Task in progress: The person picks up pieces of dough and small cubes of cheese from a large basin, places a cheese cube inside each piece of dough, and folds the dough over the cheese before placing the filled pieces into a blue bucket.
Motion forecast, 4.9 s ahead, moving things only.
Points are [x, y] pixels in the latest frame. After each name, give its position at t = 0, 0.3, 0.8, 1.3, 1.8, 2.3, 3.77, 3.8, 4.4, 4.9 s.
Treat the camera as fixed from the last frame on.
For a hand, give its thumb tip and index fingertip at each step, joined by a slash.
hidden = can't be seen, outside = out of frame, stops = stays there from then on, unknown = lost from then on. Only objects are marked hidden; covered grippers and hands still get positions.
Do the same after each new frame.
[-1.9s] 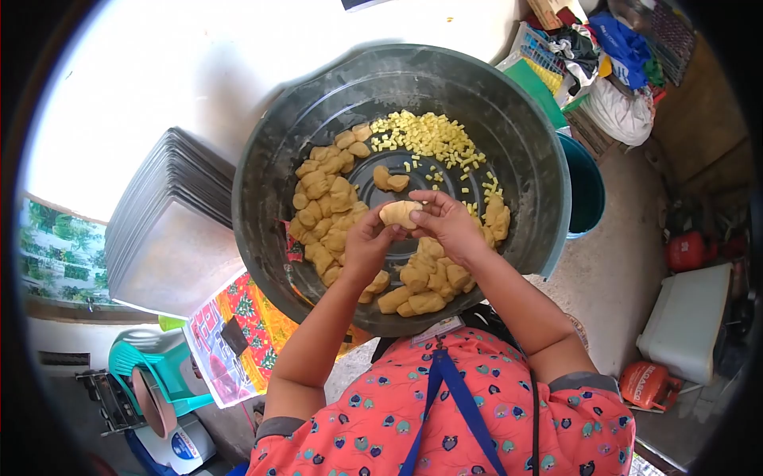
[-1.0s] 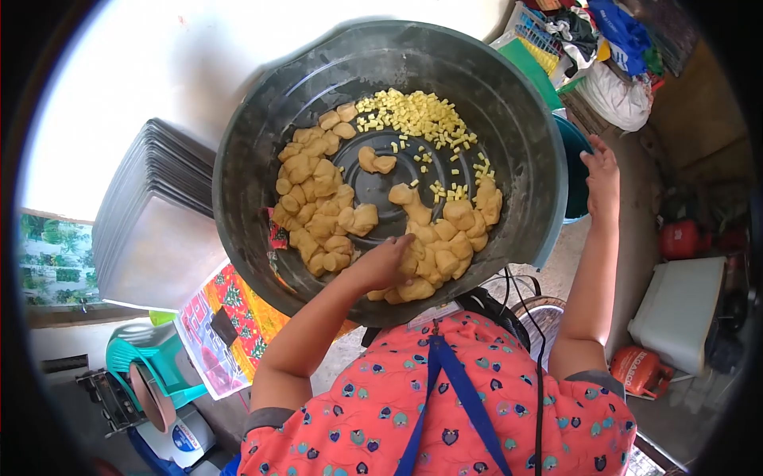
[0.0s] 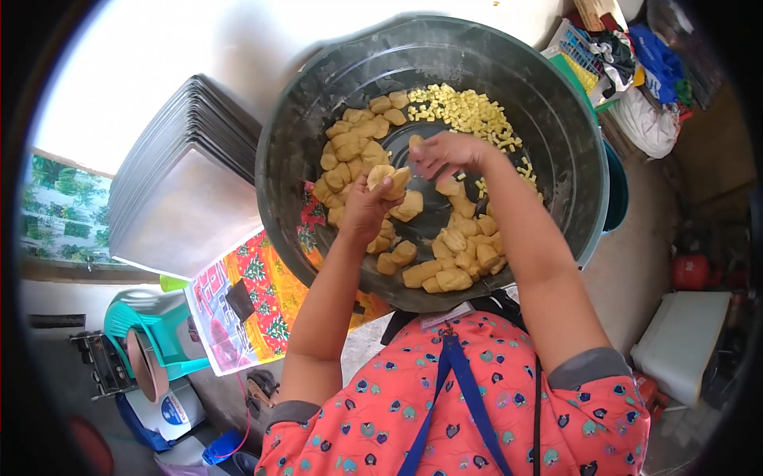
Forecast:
dough piece: [381, 178] [387, 180] [392, 178] [395, 190] [405, 194] [425, 183] hidden hidden hidden hidden
dough piece: [399, 181] [406, 192] [421, 239] [421, 239] [421, 239] [421, 239] [425, 245] [425, 243] [400, 183] [397, 183]
left hand: [389, 178]/[386, 170] [387, 174]/[380, 172] [388, 175]/[392, 171] [395, 187]/[399, 185] [407, 198]/[411, 192] [411, 195]/[419, 186] [421, 249]/[422, 227] [421, 247]/[420, 226] [400, 187]/[400, 186] [398, 183]/[404, 176]
right hand: [413, 154]/[415, 162] [415, 189]/[420, 185] [467, 176]/[460, 171] [472, 183]/[469, 182] [413, 198]/[413, 187] [427, 187]/[427, 175] [605, 128]/[610, 108] [595, 118]/[599, 97] [452, 145]/[455, 139] [454, 139]/[452, 135]

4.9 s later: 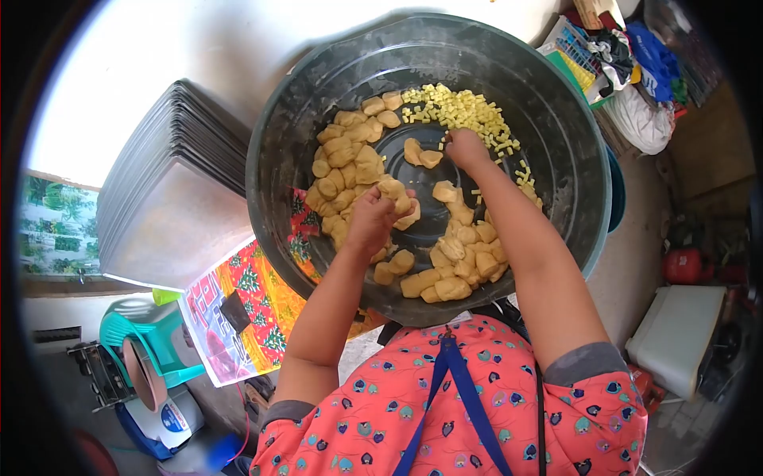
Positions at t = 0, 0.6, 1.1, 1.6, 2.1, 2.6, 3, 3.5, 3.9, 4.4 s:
dough piece: [395, 194] [392, 195] [397, 195] [409, 194] [410, 192] [413, 198] [630, 147] hidden hidden hidden
dough piece: [410, 210] [410, 210] [410, 210] [410, 210] [410, 210] [410, 210] [410, 210] [400, 199] [391, 190] [397, 193]
left hand: [396, 194]/[401, 185] [398, 193]/[396, 192] [403, 198]/[404, 194] [404, 199]/[411, 191] [406, 207]/[408, 185] [414, 209]/[414, 200] [408, 224]/[404, 191] [407, 231]/[415, 213] [391, 191]/[385, 179] [401, 193]/[395, 180]
right hand: [451, 143]/[449, 138] [440, 151]/[436, 141] [409, 199]/[404, 189] [413, 204]/[408, 183] [410, 198]/[410, 186] [420, 199]/[417, 188] [636, 145]/[640, 133] [540, 83]/[534, 69] [453, 145]/[436, 137] [427, 145]/[428, 138]

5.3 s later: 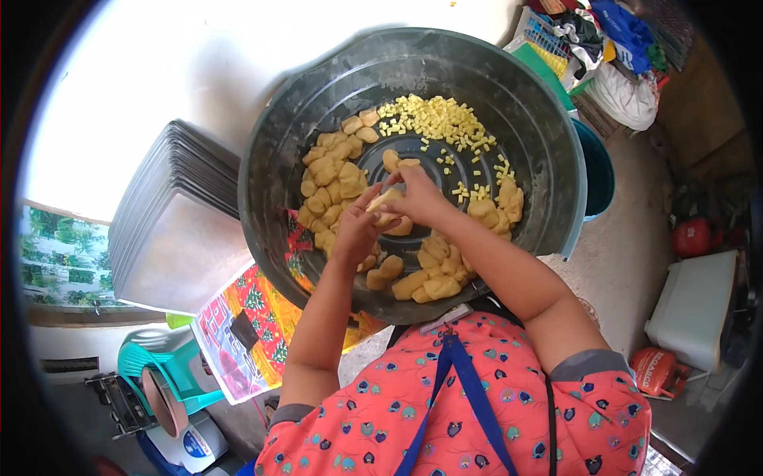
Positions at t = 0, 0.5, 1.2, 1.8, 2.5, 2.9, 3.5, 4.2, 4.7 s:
dough piece: [385, 202] [379, 205] [384, 202] [404, 203] hidden hidden hidden hidden hidden
dough piece: [401, 226] [401, 226] [401, 226] [401, 232] [401, 238] [368, 205] [375, 206] stops
left hand: [380, 215]/[384, 187] [371, 203]/[376, 194] [372, 201]/[378, 193] [406, 222]/[398, 189] [399, 246]/[396, 229] [367, 204]/[370, 199] [371, 203]/[373, 199] [371, 205]/[364, 196] [369, 202]/[367, 195]
right hand: [389, 204]/[391, 180] [387, 209]/[378, 193] [385, 211]/[387, 203] [409, 207]/[407, 189] [476, 91]/[471, 78] [439, 139]/[441, 133] [430, 141]/[429, 134] [444, 137]/[450, 132] [389, 160]/[389, 161]

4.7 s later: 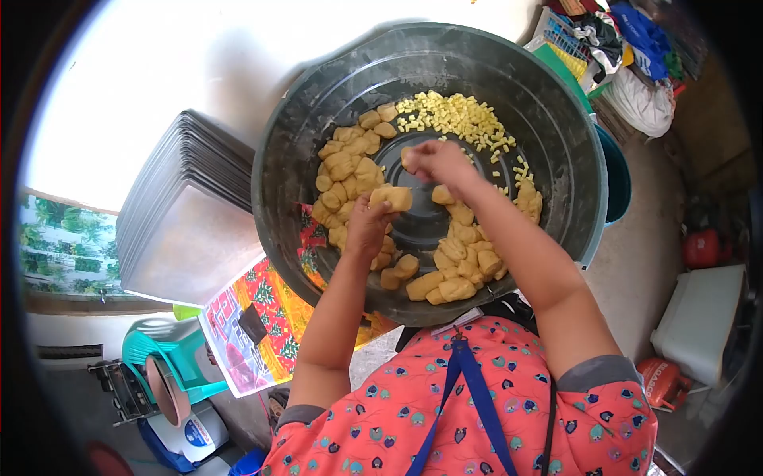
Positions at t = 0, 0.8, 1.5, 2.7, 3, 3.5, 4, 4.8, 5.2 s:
dough piece: [391, 199] [398, 198] [394, 195] [623, 128] hidden hidden hidden hidden hidden
left hand: [387, 200]/[384, 192] [392, 202]/[389, 192] [389, 199]/[385, 192] [408, 207]/[398, 187] [443, 265]/[461, 242] [399, 197]/[397, 195] [386, 191]/[394, 196] [405, 209]/[412, 201] [398, 206]/[411, 195]
right hand: [409, 157]/[409, 159] [400, 210]/[400, 202] [397, 210]/[395, 194] [643, 123]/[634, 111] [602, 97]/[605, 89] [462, 160]/[460, 151] [459, 161]/[457, 158] [412, 206]/[412, 189] [410, 201]/[408, 186]

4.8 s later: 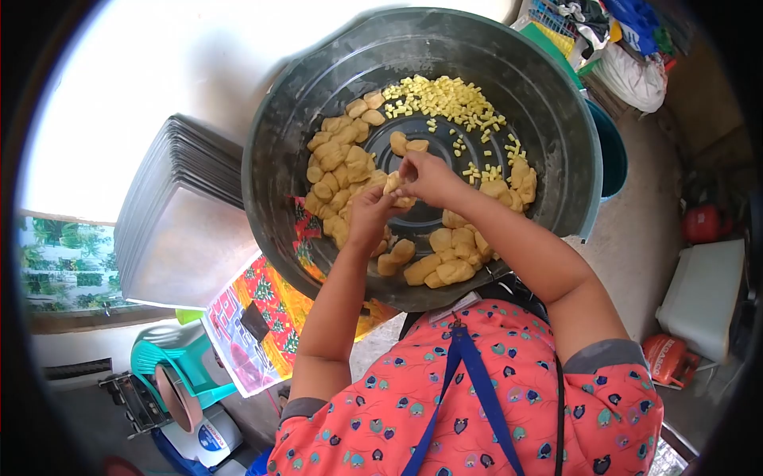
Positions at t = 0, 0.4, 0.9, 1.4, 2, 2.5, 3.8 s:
dough piece: [396, 187] [397, 187] [393, 186] [400, 178] [606, 124] hidden hidden
left hand: [395, 192]/[403, 184] [388, 190]/[401, 178] [395, 192]/[388, 173] [392, 189]/[392, 168] [405, 193]/[408, 190] [405, 197]/[407, 192] [423, 198]/[422, 172]
right hand: [403, 189]/[402, 173] [400, 184]/[397, 169] [397, 183]/[395, 178] [398, 183]/[399, 174] [612, 98]/[616, 82] [489, 97]/[483, 93] [461, 107]/[460, 103]

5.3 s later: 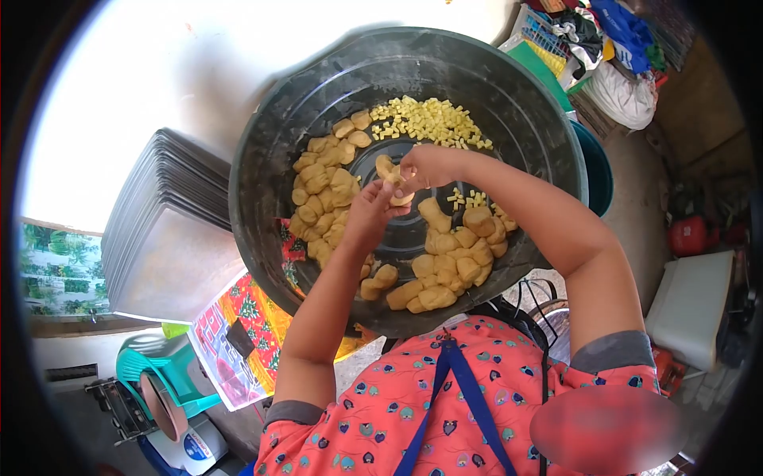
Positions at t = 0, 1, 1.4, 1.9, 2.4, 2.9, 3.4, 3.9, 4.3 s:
dough piece: [396, 188] [387, 202] [396, 197] [384, 192] [395, 193] [383, 182] [594, 85] hidden hidden
dough piece: [435, 215] [435, 215] [435, 215] [435, 215] [435, 215] [435, 215] [435, 215] [429, 225] [420, 224]
left hand: [393, 186]/[398, 183] [381, 198]/[388, 196] [387, 197]/[399, 192] [385, 193]/[389, 187] [387, 194]/[386, 178] [385, 196]/[387, 188] [422, 243]/[446, 223] [415, 236]/[422, 220] [409, 225]/[408, 219]
right hand: [401, 196]/[414, 181] [402, 179]/[401, 174] [396, 194]/[397, 174] [396, 208]/[398, 197] [386, 189]/[399, 190] [388, 185]/[388, 180] [598, 81]/[595, 73] [516, 66]/[513, 53] [488, 143]/[483, 135]

